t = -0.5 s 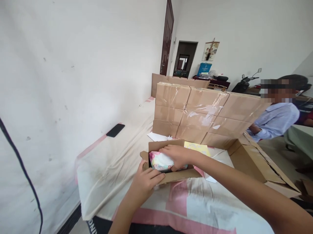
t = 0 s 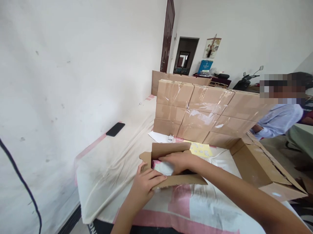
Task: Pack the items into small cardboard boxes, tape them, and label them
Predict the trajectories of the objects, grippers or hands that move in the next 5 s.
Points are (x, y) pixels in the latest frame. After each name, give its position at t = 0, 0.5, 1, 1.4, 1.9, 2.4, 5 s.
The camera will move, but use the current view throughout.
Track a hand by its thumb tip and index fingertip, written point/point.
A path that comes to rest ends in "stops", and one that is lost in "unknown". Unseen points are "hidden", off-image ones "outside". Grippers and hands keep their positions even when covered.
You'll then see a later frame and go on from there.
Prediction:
bundle of pink and teal wet wipe packs: (163, 167) (173, 163) (173, 163) (173, 163) hidden hidden hidden
left hand: (149, 182)/(166, 178) (158, 177)/(158, 157) (152, 162)/(150, 151) (151, 162)/(149, 149) (151, 162)/(154, 161) (153, 155)/(156, 154) unknown
right hand: (169, 172)/(158, 160) (202, 173)/(192, 159) (190, 169)/(193, 154) (189, 171)/(192, 155) (189, 169)/(188, 162) (190, 172)/(191, 161) (216, 167)/(215, 175)

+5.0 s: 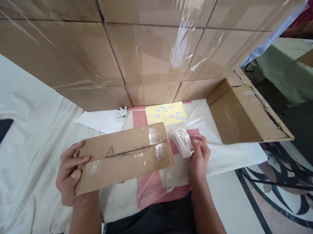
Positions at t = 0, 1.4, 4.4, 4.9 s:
small cardboard box: hidden (128, 151) (120, 159) (119, 157)
right hand: (194, 140)/(193, 152) (187, 148)/(191, 153) unknown

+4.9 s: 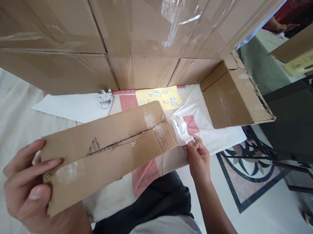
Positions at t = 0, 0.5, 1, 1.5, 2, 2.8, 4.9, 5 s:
small cardboard box: (109, 151) (115, 146) (120, 142) (120, 142) (120, 142) (125, 138) (114, 148) (114, 148)
strip of clear tape: hidden (193, 153) (154, 214) (136, 195) (53, 210) (84, 167) (69, 154) (69, 154)

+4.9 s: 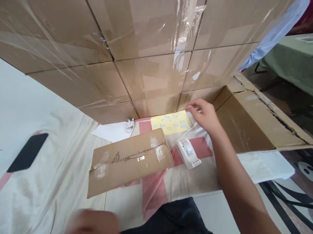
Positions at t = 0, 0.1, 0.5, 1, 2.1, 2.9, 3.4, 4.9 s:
right hand: (191, 109)/(188, 110) (189, 113)/(185, 114) (184, 124)/(181, 122) (185, 126)/(182, 121) (189, 128)/(184, 128) (189, 127)/(186, 127) (187, 128)/(186, 131) (175, 159)/(178, 159)

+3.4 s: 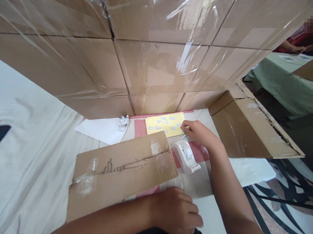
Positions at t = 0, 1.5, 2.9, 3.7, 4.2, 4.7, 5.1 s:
small white label sticker: hidden (176, 165) (173, 171) (177, 175) (174, 173) (172, 170) (177, 169)
left hand: (196, 226)/(195, 223) (181, 178)/(178, 168) (179, 185)/(172, 196) (178, 179)/(173, 174) (177, 177)/(172, 174) (172, 170)/(171, 172) (178, 173)/(176, 165)
right hand: (186, 129)/(185, 132) (176, 165)/(179, 165) (180, 170)/(179, 173) (180, 172)/(181, 180) (179, 173)/(178, 179) (175, 170)/(177, 176) (181, 169)/(180, 174)

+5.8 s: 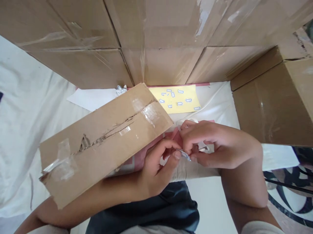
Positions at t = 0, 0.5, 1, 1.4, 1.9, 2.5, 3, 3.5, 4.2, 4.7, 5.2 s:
small white label sticker: (184, 155) (183, 157) (182, 153) (183, 153) (181, 150) (178, 150) (179, 154) (174, 145) (173, 144) (175, 142) (180, 147)
small blue-edged label sticker: hidden hidden hidden hidden (187, 149) (191, 132) (189, 104) (208, 104) stops
left hand: (179, 153)/(180, 152) (185, 163)/(180, 153) (180, 157)/(175, 151) (180, 158)/(168, 159) (178, 153)/(165, 157) (176, 152)/(163, 156) (176, 155)/(164, 157) (172, 147)/(161, 148) (173, 148)/(172, 143) (168, 144)/(168, 147) (176, 148)/(174, 151)
right hand: (192, 155)/(195, 161) (185, 157)/(190, 163) (186, 153)/(188, 159) (188, 152)/(188, 158) (193, 146)/(192, 152) (196, 131)/(198, 133) (186, 105)/(194, 107) (179, 152)/(177, 149) (174, 149)/(182, 146) (178, 146)/(180, 148) (186, 149)/(190, 153)

